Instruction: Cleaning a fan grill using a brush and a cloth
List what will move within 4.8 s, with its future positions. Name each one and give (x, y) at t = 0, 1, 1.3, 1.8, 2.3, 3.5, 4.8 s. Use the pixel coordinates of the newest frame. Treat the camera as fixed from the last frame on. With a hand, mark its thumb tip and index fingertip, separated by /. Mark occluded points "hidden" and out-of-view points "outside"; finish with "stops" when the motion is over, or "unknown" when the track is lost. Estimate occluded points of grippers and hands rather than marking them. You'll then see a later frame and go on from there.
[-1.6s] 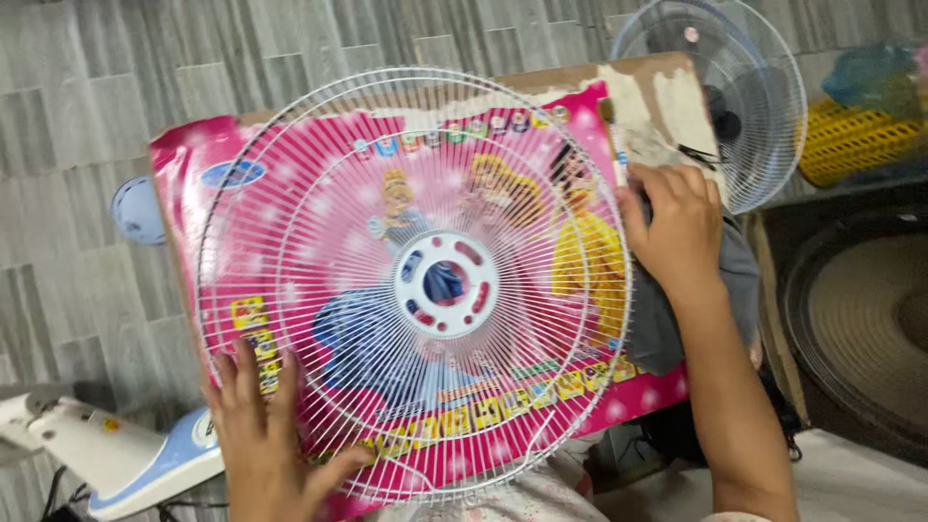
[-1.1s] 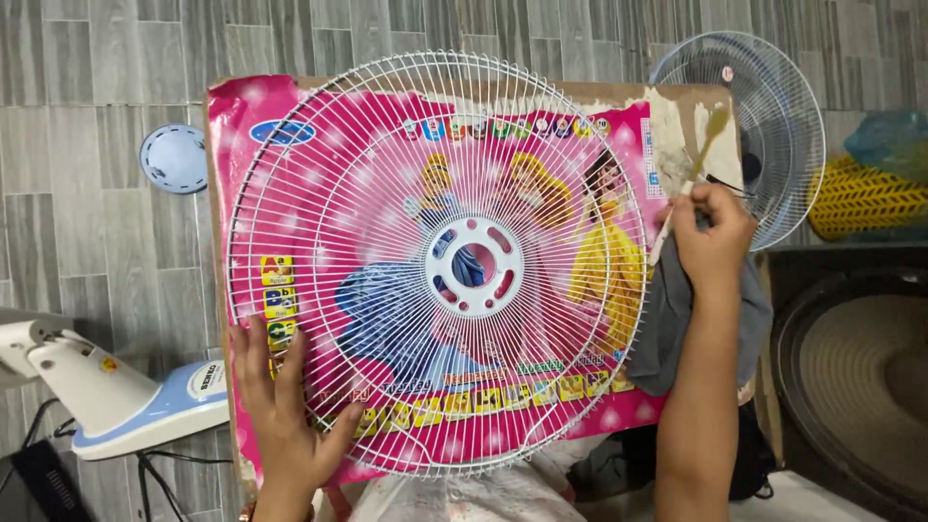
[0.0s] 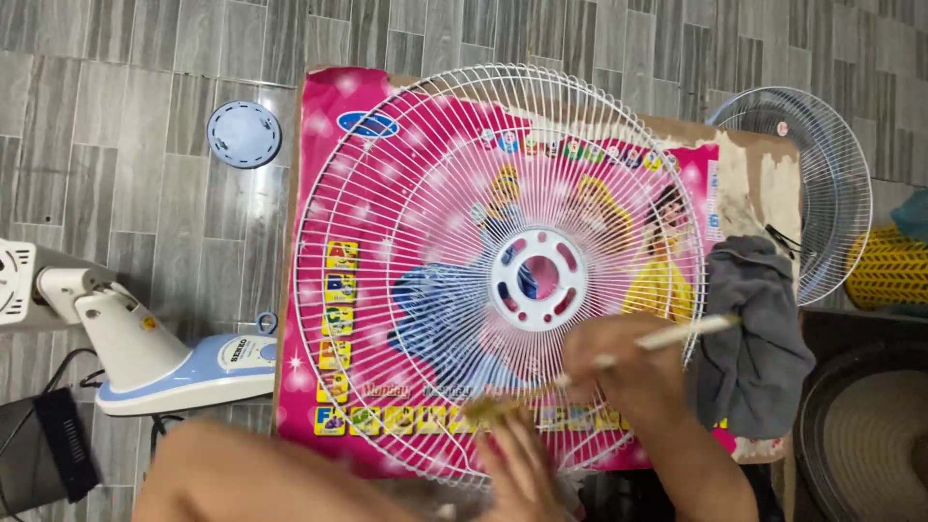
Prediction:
white-handled brush with yellow head: (602, 361) (549, 352) (538, 357) (535, 358) (540, 332) (555, 326) (541, 334)
left hand: (492, 478)/(523, 415) (542, 431)/(530, 423) (539, 445)/(536, 423) (534, 444)/(538, 422) stops
right hand: (608, 351)/(586, 372) (545, 348)/(548, 342) (530, 356)/(536, 355) (523, 360)/(527, 361) (533, 329)/(532, 323) (549, 317)/(551, 316) (540, 328)/(537, 328)

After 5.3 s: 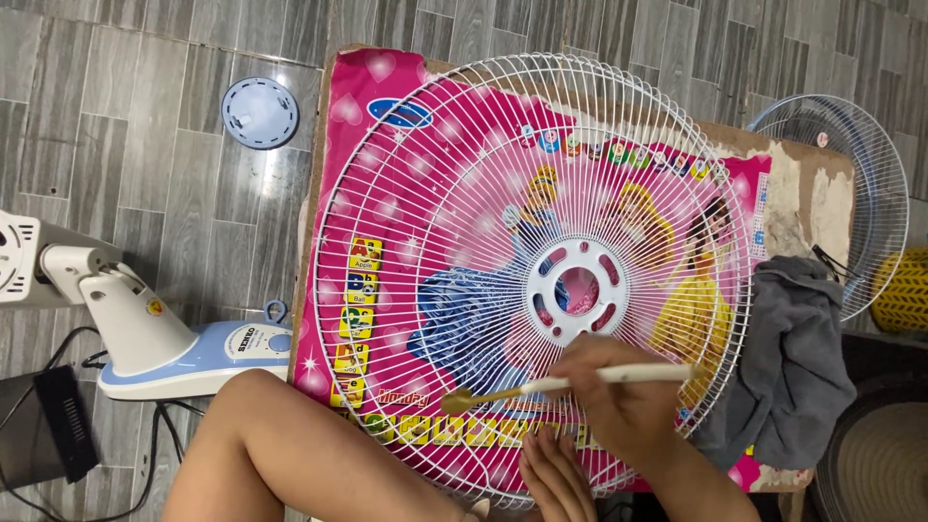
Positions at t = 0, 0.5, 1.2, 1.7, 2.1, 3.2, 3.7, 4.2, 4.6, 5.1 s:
white-handled brush with yellow head: (568, 381) (535, 390) (563, 380) (572, 368) (658, 364) hidden hidden (679, 458) (647, 473) (644, 468)
dark gray cloth: (786, 364) (786, 364) (786, 364) (786, 364) (786, 364) hidden (525, 491) (117, 474) (332, 356) (333, 352)
left hand: (551, 456)/(557, 433) (553, 457)/(555, 432) (555, 458)/(558, 432) (554, 458)/(559, 433) (556, 463)/(561, 431) outside/(597, 490) outside (668, 439)/(632, 450) (438, 428)/(443, 397) (437, 414)/(438, 396)
right hand: (566, 373)/(558, 377) (523, 397)/(515, 383) (562, 378)/(556, 379) (576, 360)/(568, 358) (690, 357)/(665, 356) unknown

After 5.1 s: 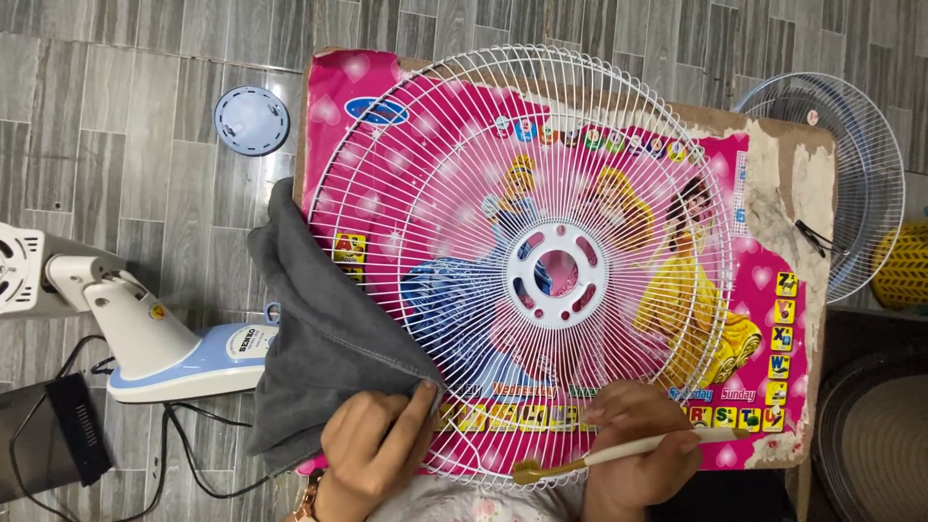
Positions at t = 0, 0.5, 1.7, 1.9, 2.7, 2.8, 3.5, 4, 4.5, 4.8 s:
dark gray cloth: (323, 342) (324, 341) (323, 341) (322, 339) (323, 316) (324, 313) hidden hidden hidden hidden
left hand: (428, 401)/(428, 383) (425, 403)/(424, 377) (423, 404)/(422, 384) (415, 405)/(417, 382) (419, 383)/(427, 363) (428, 379)/(438, 352) (409, 370)/(423, 343) (399, 383)/(409, 363) (416, 390)/(413, 365) (345, 378)/(341, 362)
right hand: (699, 441)/(620, 431) (695, 440)/(619, 427) (690, 441)/(618, 432) (688, 440)/(617, 428) (691, 437)/(618, 425) (690, 435)/(617, 426) (671, 424)/(611, 417) (672, 420)/(612, 416) (680, 427)/(617, 424) (717, 453)/(635, 437)

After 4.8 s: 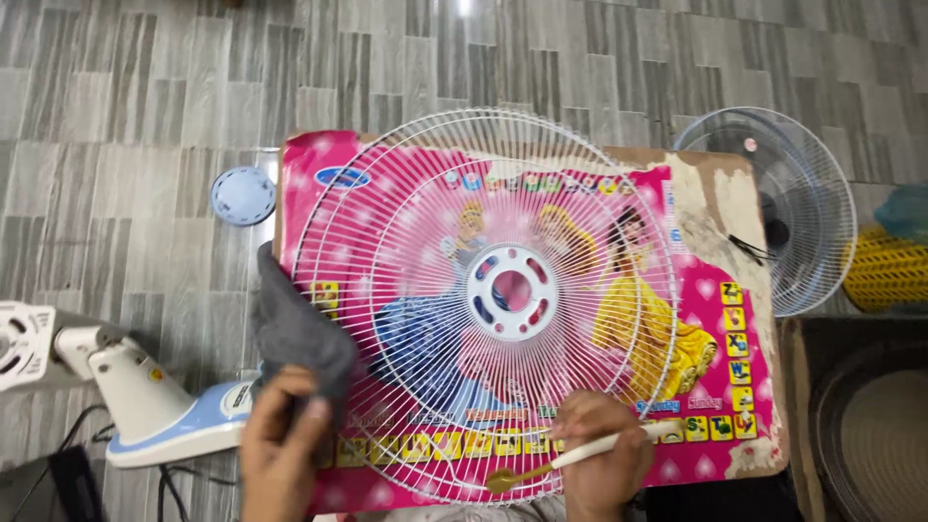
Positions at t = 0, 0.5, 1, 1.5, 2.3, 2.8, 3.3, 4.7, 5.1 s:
white-handled brush with yellow head: (583, 452) (599, 460) (580, 440) (544, 349) (518, 372) (525, 359) (559, 344) (611, 333) (596, 336)
dark gray cloth: hidden (475, 278) (545, 214) (533, 206) (531, 209) (526, 209) (524, 207) (516, 212) (435, 276)
left hand: (328, 415)/(324, 400) (480, 433)/(482, 413) (511, 271)/(514, 249) (518, 270)/(510, 242) (513, 269)/(506, 246) (510, 270)/(504, 248) (511, 271)/(501, 251) (476, 278)/(472, 270) (405, 412)/(412, 389)
right hand: (642, 437)/(580, 436) (681, 447)/(600, 453) (588, 414)/(596, 418) (533, 317)/(546, 346) (523, 344)/(530, 368) (519, 335)/(522, 355) (560, 324)/(549, 347) (613, 305)/(608, 323) (591, 320)/(587, 333)

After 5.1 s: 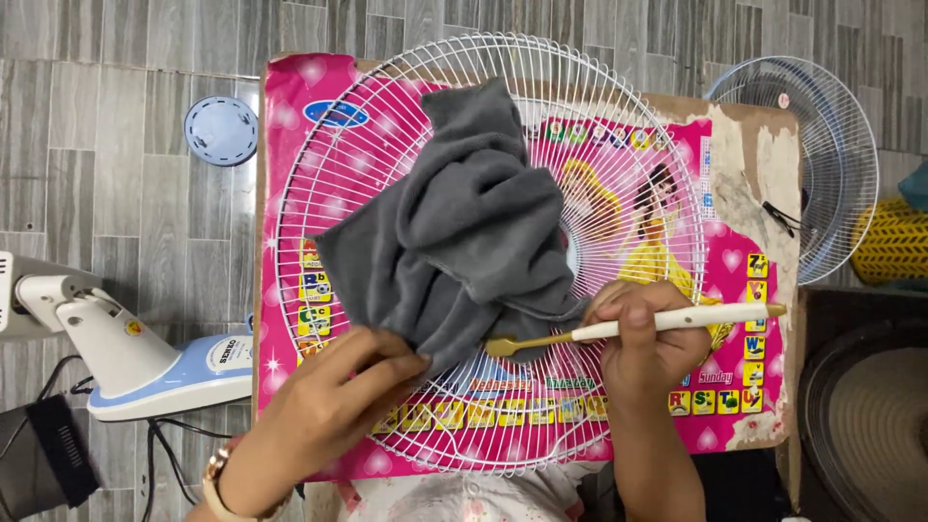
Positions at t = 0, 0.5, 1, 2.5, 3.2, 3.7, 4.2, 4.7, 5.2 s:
white-handled brush with yellow head: (635, 323) (636, 326) (628, 323) (596, 304) (587, 313) (583, 316) (586, 313) (590, 312) (579, 311)
dark gray cloth: (452, 239) (448, 249) (447, 251) (437, 244) stops
left hand: (410, 392)/(420, 369) (424, 408)/(437, 377) (426, 419)/(436, 383) (442, 398)/(437, 360) (449, 386)/(434, 352) (418, 374)/(408, 361) (424, 388)/(416, 365) (446, 387)/(434, 356) (428, 372)/(413, 355)
right hand: (633, 305)/(624, 317) (629, 309)/(616, 317) (619, 304)/(603, 313) (594, 284)/(569, 296) (589, 295)/(560, 304) (588, 298)/(560, 307) (589, 296)/(560, 306) (591, 294)/(563, 304) (583, 290)/(556, 301)

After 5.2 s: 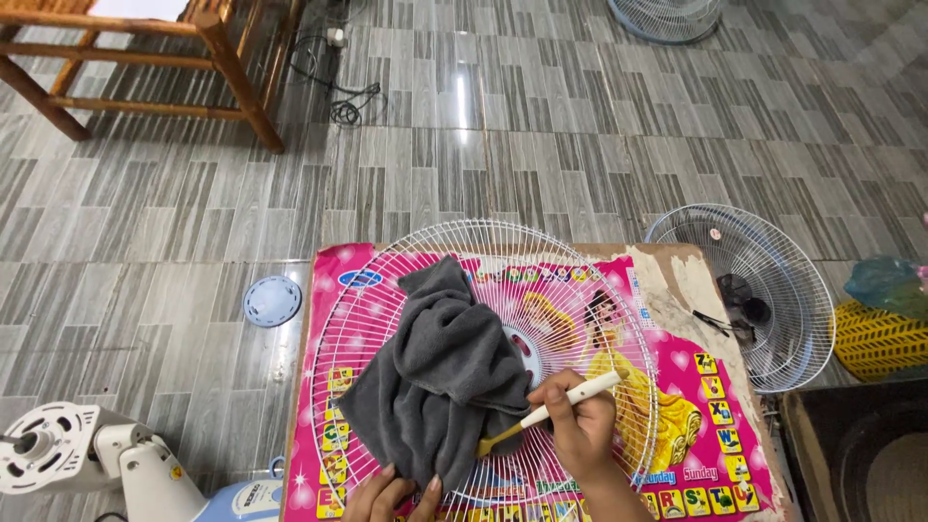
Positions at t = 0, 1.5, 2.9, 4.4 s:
left hand: (442, 498)/(427, 482) (431, 484)/(423, 484) (441, 502)/(430, 482) (453, 500)/(440, 467)

